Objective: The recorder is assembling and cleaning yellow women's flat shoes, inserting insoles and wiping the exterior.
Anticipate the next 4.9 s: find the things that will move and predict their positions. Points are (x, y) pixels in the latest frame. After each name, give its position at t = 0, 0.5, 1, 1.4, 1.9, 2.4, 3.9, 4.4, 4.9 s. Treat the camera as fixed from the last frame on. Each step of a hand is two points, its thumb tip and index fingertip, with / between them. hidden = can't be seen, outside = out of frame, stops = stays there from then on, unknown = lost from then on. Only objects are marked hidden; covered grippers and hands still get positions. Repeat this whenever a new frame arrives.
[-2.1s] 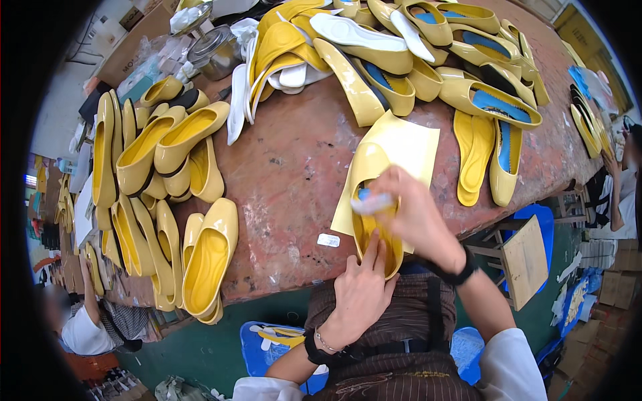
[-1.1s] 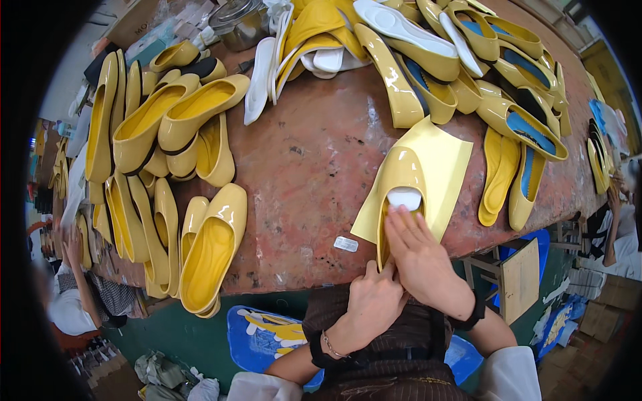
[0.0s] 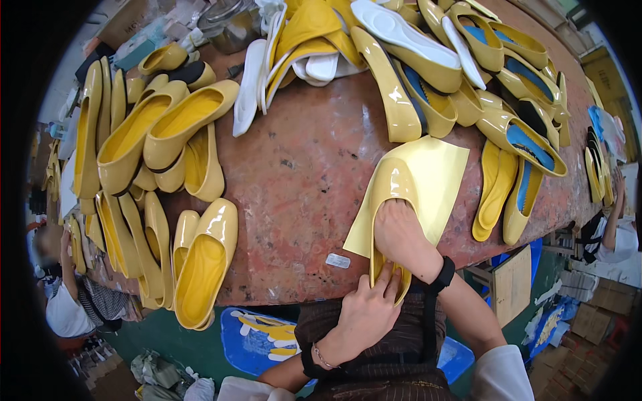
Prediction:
yellow flat shoe: (393, 221) (207, 245) (52, 157) hidden hidden hidden hidden hidden hidden
yellow insole with white underside: (386, 259) (230, 221) hidden hidden hidden hidden hidden hidden hidden
pale yellow paper sheet: (426, 185) (417, 213) (425, 206) (434, 208) (458, 208) (465, 204) stops
yellow flat shoe: (389, 85) (389, 85) (389, 85) (389, 85) (389, 85) (385, 92) hidden (309, 137) (309, 137)
yellow flat shoe: (416, 55) (416, 55) (416, 55) (416, 55) (416, 55) (412, 57) (350, 57) (353, 67) (353, 67)
white insole: (404, 33) (404, 33) (404, 33) (404, 33) (404, 33) (400, 34) (388, 28) (373, 41) (373, 41)
yellow insole with white underside: (462, 50) (462, 50) (462, 50) (462, 50) (462, 50) (462, 50) (460, 235) (503, 244) (387, 252)
yellow flat shoe: (476, 35) (476, 35) (476, 35) (476, 35) (476, 35) (476, 35) (476, 35) (464, 112) (326, 251)
left hand: (398, 302)/(396, 276) (269, 341)/(264, 317) (91, 203)/(54, 194) (322, 281)/(306, 244) (337, 250)/(317, 216) (393, 137)/(382, 140) (417, 76)/(417, 28) (446, 170)/(424, 153) (313, 298)/(281, 266)
right hand: (383, 225)/(385, 221) (457, 227)/(461, 198) (417, 258)/(423, 229) (464, 246)/(470, 225) (482, 225)/(485, 208) (441, 63)/(456, 52) (462, 230)/(441, 222) (521, 234)/(493, 226) (354, 290)/(336, 272)

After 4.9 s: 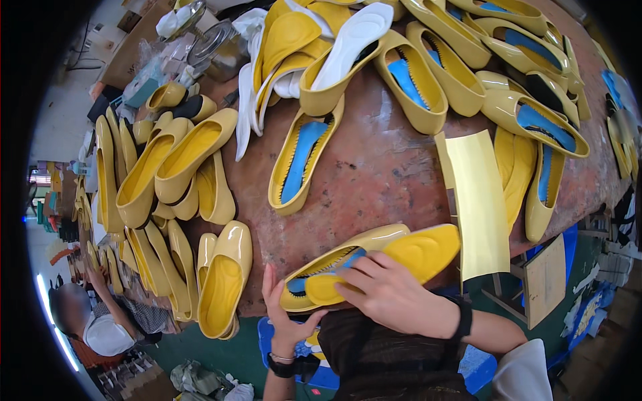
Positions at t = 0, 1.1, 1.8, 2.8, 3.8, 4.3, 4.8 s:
yellow insole with white underside: (391, 263) (357, 269) (356, 252) (361, 248) (349, 257) hidden hidden
yellow flat shoe: (336, 263) (340, 274) (361, 260) (365, 231) (352, 249) (81, 172) hidden
yellow insole with white underside: (520, 175) (520, 175) (520, 175) (520, 175) (520, 175) (523, 168) (595, 165)
left hand: (328, 307)/(293, 280) (308, 301)/(301, 276) (380, 312)/(367, 283) (392, 309)/(383, 295) (355, 319)/(352, 301) (112, 235)/(103, 222) (402, 129)/(410, 96)
right hand: (362, 301)/(341, 285) (318, 307)/(300, 297) (365, 216)/(366, 190) (381, 271)/(373, 231) (369, 249)/(364, 238) (513, 196)/(508, 178) (552, 169)/(580, 140)

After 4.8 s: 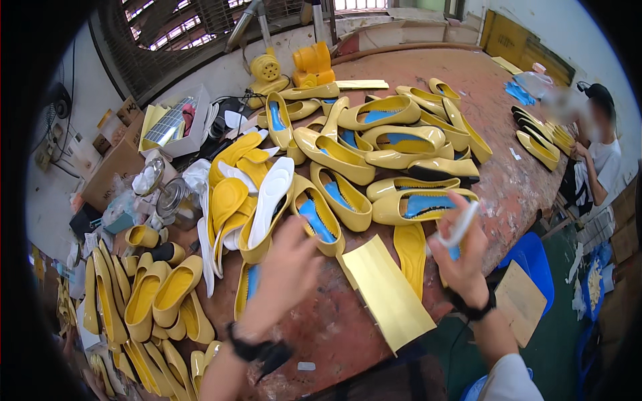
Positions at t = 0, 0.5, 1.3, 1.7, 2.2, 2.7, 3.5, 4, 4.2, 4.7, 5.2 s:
yellow flat shoe: (421, 207) (423, 206) (301, 365) (305, 368) (303, 370) (308, 367) (320, 343) (318, 342) (320, 342) (322, 340) (312, 355)
yellow insole with white underside: (458, 225) (443, 335) (340, 360) (313, 363) (309, 370) (310, 367) (325, 378) (308, 361) (308, 360) (315, 365) (305, 365)
left hand: (309, 262)/(309, 238) (484, 227)/(470, 198) (289, 398)/(276, 390) outside/(234, 378) outside/(242, 377) (276, 390)/(271, 381) (360, 397)/(344, 394) (357, 393)/(342, 384) (357, 393)/(342, 383) (358, 393)/(346, 393) outside/(323, 387)
right hand: (425, 247)/(446, 210) (426, 341)/(422, 338) (331, 386)/(318, 362) (299, 392)/(284, 385) (296, 396)/(286, 387) (296, 396)/(286, 388) (341, 385)/(326, 373) (322, 359)/(304, 339) (327, 364)/(312, 338) (322, 352)/(317, 338) (320, 366)/(310, 362)

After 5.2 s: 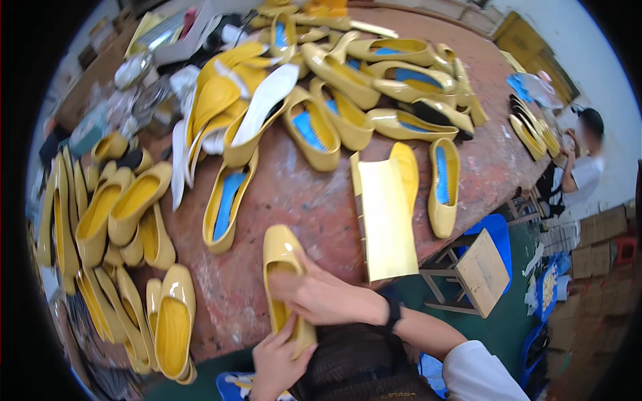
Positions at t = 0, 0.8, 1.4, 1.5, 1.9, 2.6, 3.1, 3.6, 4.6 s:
pale yellow paper sheet: (386, 218) (386, 218) (363, 179) (354, 159) (364, 178) (334, 198) stops
yellow flat shoe: (443, 186) (443, 186) (441, 178) (434, 188) (426, 190) (429, 189) (379, 235) (195, 184) (216, 160)
yellow insole with white underside: (405, 175) (405, 175) (405, 175) (405, 175) (405, 175) (405, 175) (405, 175) (375, 195) (482, 258)
yellow flat shoe: (411, 125) (411, 125) (411, 125) (411, 125) (411, 125) (411, 125) (411, 125) (411, 125) (435, 148)
left hand: (305, 352)/(297, 326) (191, 226)/(169, 194) (290, 201)/(303, 168) (281, 180)/(295, 144) (308, 213)/(324, 165) (302, 254)/(302, 211) (398, 285)/(364, 232) (148, 155)/(162, 154) (454, 191)/(430, 160)
right hand: (298, 299)/(286, 293) (372, 205)/(400, 178) (424, 218)/(440, 197) (431, 226)/(444, 207) (427, 222)/(434, 214) (455, 205)/(449, 203) (399, 277)/(400, 269) (382, 226)/(363, 206) (502, 246)/(485, 231)

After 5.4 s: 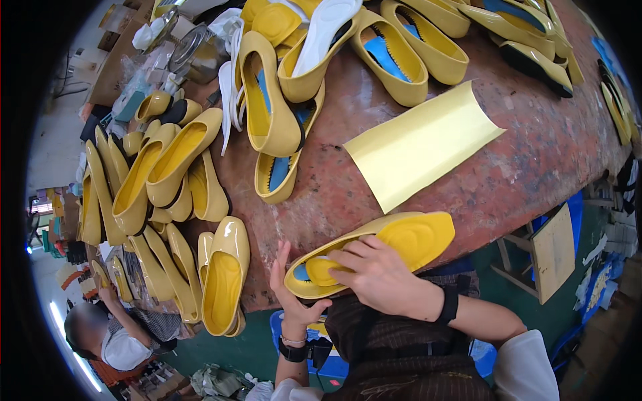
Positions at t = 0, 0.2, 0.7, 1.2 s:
yellow insole with white underside: (386, 249) (375, 254) stops
left hand: (336, 302)/(277, 255) (338, 308)/(268, 263) (343, 307)/(270, 267) (331, 305)/(295, 254)
right hand: (354, 283)/(336, 271) (340, 287)/(324, 275) (338, 288)/(322, 275) (330, 297)/(309, 286)

